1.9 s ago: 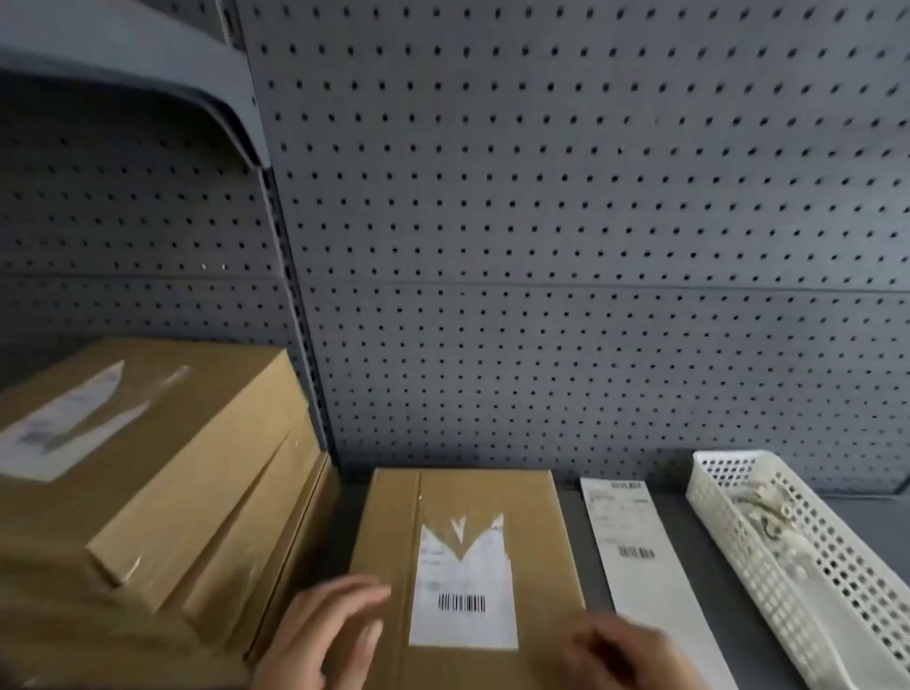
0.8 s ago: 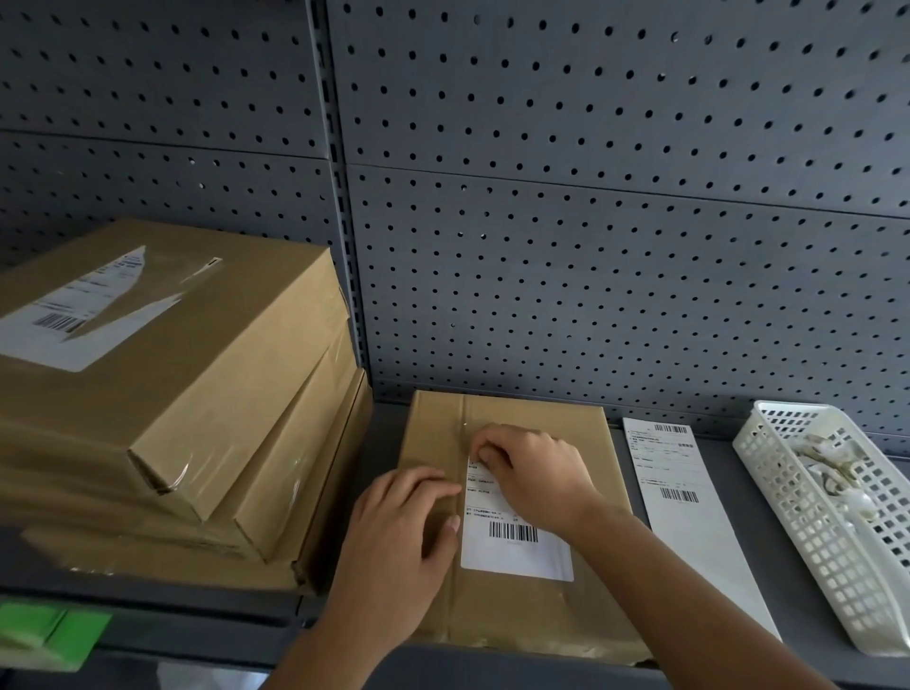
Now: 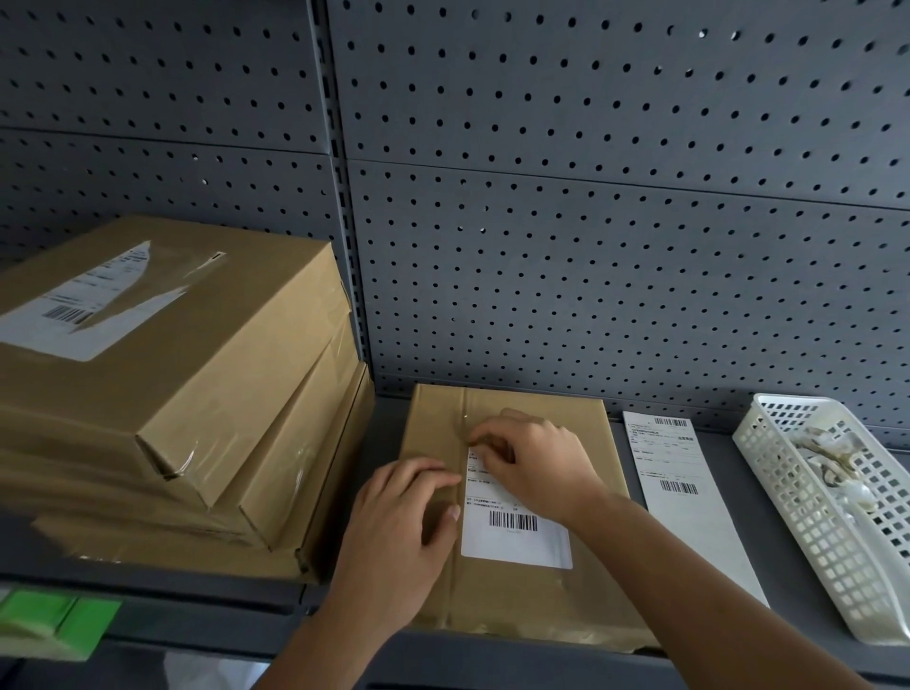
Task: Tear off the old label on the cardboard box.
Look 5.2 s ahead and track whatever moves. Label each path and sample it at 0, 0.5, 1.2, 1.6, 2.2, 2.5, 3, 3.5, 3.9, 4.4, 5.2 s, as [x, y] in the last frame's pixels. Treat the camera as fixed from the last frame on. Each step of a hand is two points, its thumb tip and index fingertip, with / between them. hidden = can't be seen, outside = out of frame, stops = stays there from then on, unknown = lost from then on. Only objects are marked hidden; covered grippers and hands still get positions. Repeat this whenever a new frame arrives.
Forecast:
torn white barcode label: [509, 515] [510, 514] [497, 506] [493, 502] [490, 503] [510, 501] [496, 498] [489, 506] [493, 508] [490, 507] [504, 495]
left hand: [459, 507]/[463, 476] [457, 507]/[461, 477] [455, 506]/[458, 478] [456, 508]/[457, 479] [455, 508]/[456, 481] [454, 508]/[457, 481] [457, 506]/[458, 480] [454, 507]/[451, 489] stops
right hand: [483, 443]/[468, 440] [489, 447]/[487, 451] [509, 495]/[502, 495] [497, 486]/[494, 480] [489, 493]/[472, 474] [532, 491]/[517, 489] [517, 497]/[479, 495] [482, 493]/[470, 491] [497, 491]/[482, 498] [479, 503]/[475, 510] [480, 541]/[474, 531]

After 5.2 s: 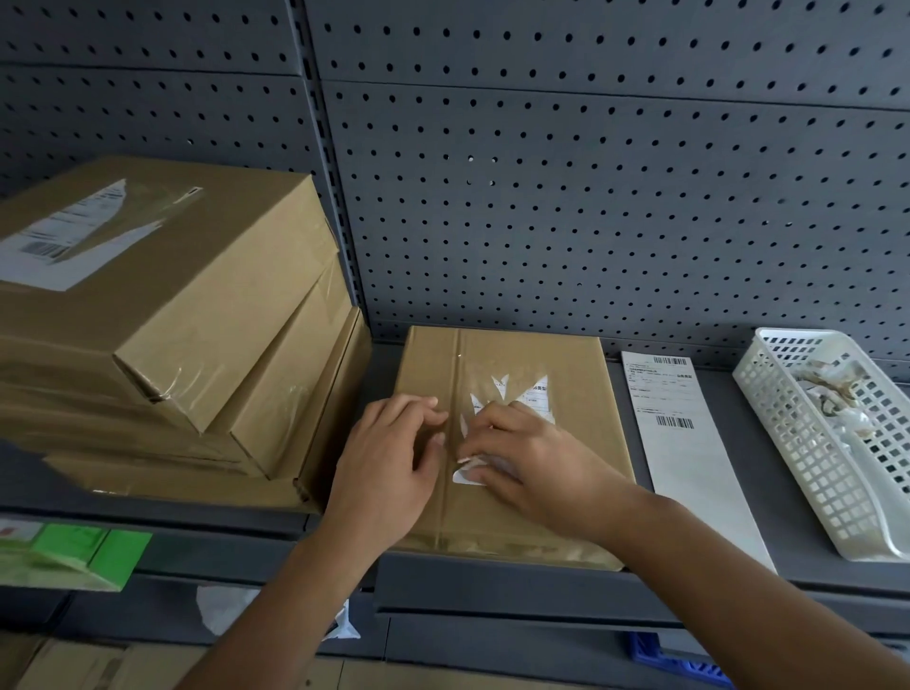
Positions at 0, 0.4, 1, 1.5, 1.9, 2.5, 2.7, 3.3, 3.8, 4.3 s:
torn white barcode label: [500, 432] [508, 441] [514, 435] [507, 433] [508, 432] [515, 433] [510, 430] [520, 415] [537, 354] [593, 417]
left hand: [438, 437]/[443, 422] [436, 437]/[441, 424] [439, 439]/[444, 426] [439, 439]/[442, 428] [437, 437]/[440, 426] [435, 437]/[440, 432] [434, 435]/[440, 428] [435, 436]/[440, 429] [437, 436]/[442, 428] [434, 446]/[470, 416]
right hand: [471, 467]/[465, 459] [541, 415]/[541, 421] [511, 468]/[522, 462] [509, 476]/[516, 482] [507, 447]/[514, 437] [553, 386]/[550, 389] [522, 460]/[529, 435] [540, 399]/[540, 406] [574, 333]/[566, 342] [622, 396]/[581, 407]

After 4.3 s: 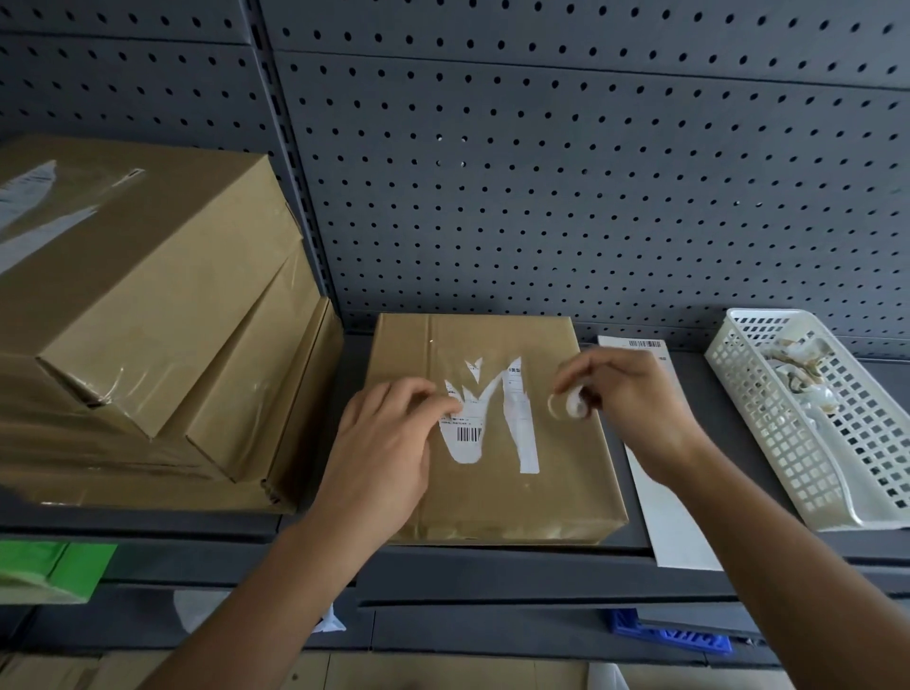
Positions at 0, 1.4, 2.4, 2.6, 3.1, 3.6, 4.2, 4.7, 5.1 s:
torn white barcode label: [572, 404] [553, 438] [535, 454] [547, 454] [544, 444] [517, 353] [571, 329] [540, 357] [526, 370]
left hand: [411, 440]/[447, 408] [456, 436]/[463, 425] stops
right hand: [600, 382]/[560, 395] [536, 453]/[540, 453] [540, 460]/[549, 466] [543, 457]/[544, 460] [536, 440]/[536, 444] [535, 318]/[527, 326] [579, 315]/[540, 330] [556, 340]/[520, 352] [553, 348]/[528, 368]

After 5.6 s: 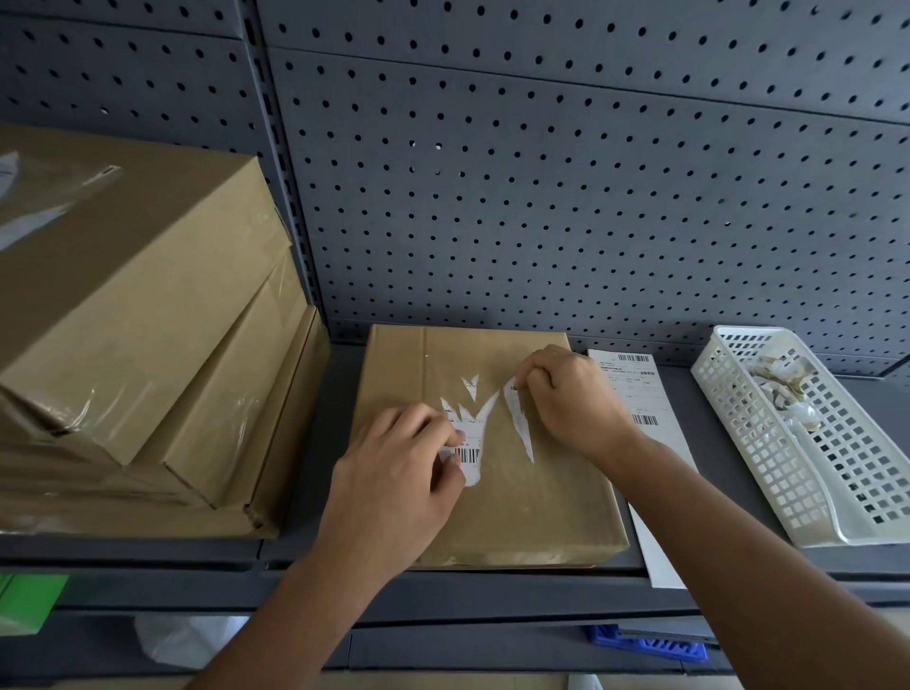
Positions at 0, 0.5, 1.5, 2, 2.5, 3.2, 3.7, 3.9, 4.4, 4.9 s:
torn white barcode label: [520, 384] [523, 381] [519, 383] [543, 381] [539, 371] [566, 368] [571, 464] [580, 455] [563, 470] [575, 458]
right hand: [542, 369]/[521, 387] [546, 368]/[521, 380] [542, 372]/[520, 385] [554, 360]/[523, 372] [529, 373]/[524, 375] [539, 370]/[539, 375] [559, 439]/[546, 453] [540, 460]/[549, 459] [566, 439]/[551, 461] [550, 439]/[571, 454]

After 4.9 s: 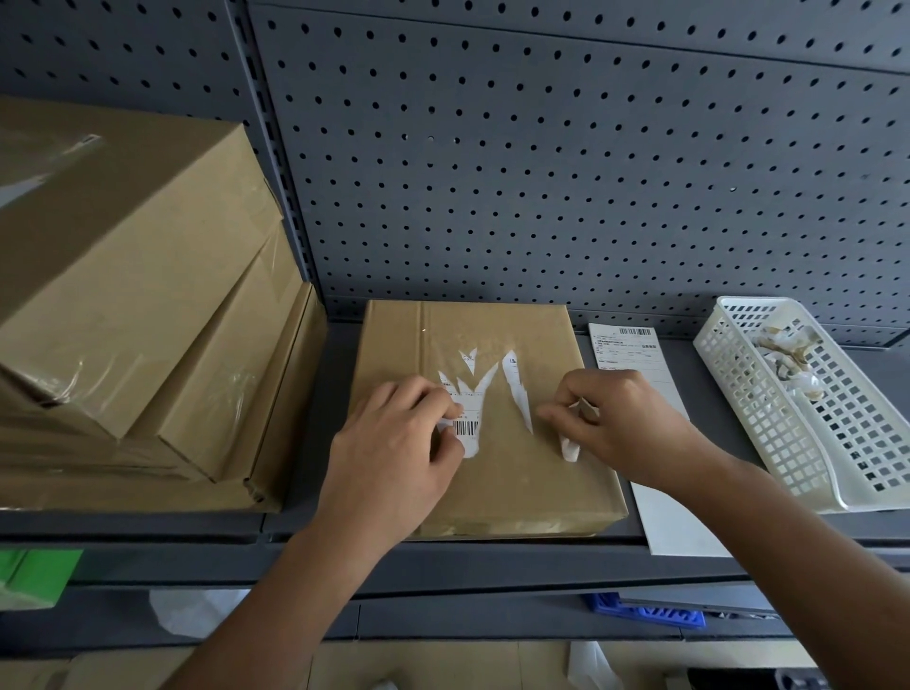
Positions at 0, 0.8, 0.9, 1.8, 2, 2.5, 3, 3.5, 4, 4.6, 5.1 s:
torn white barcode label: [574, 430] [558, 417] [563, 418] [564, 422] [560, 418] [553, 428] [559, 419] [558, 413] [563, 414] [559, 406] [559, 408]
right hand: [549, 411]/[571, 425] [541, 417]/[547, 426] [543, 422]/[547, 428] [538, 426]/[549, 430] [538, 418]/[546, 423] [542, 423]/[542, 430] [532, 421]/[529, 420] [537, 415]/[536, 418] [532, 425]/[540, 422] [537, 412]/[542, 416] [536, 412]/[541, 416]

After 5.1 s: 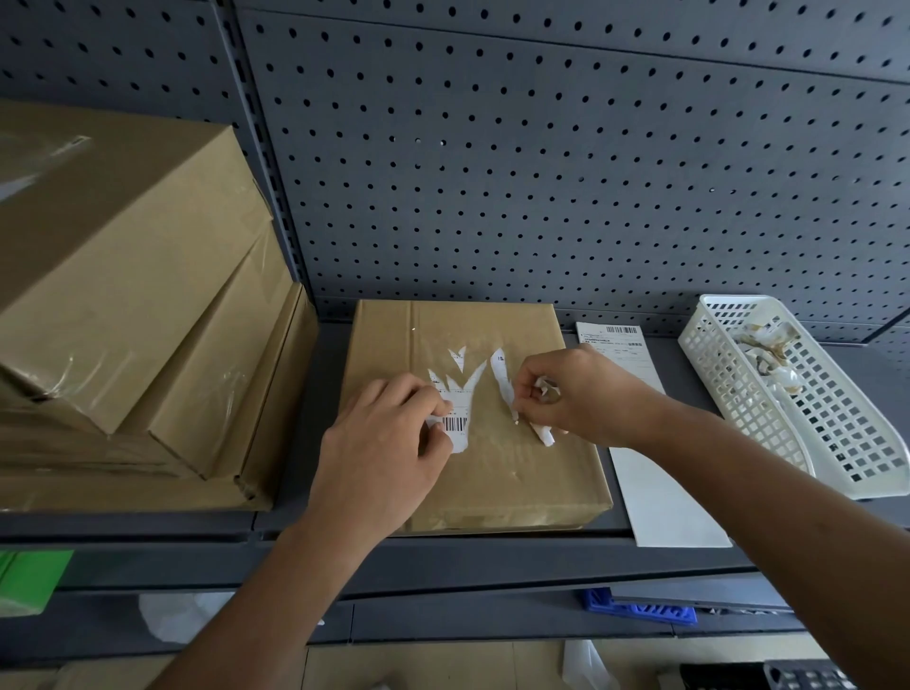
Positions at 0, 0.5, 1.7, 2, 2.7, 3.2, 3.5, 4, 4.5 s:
torn white barcode label: [545, 403] [547, 403] [538, 402] [542, 410] [544, 399] [533, 381] [540, 331] [524, 356] [523, 355]
right hand: [523, 407]/[527, 411] [522, 411]/[529, 411] [529, 405]/[526, 410] [520, 414]/[519, 416] [523, 401]/[520, 402] [523, 369]/[521, 374] [532, 328]/[520, 333] [524, 339]/[503, 352] [523, 342]/[504, 355]

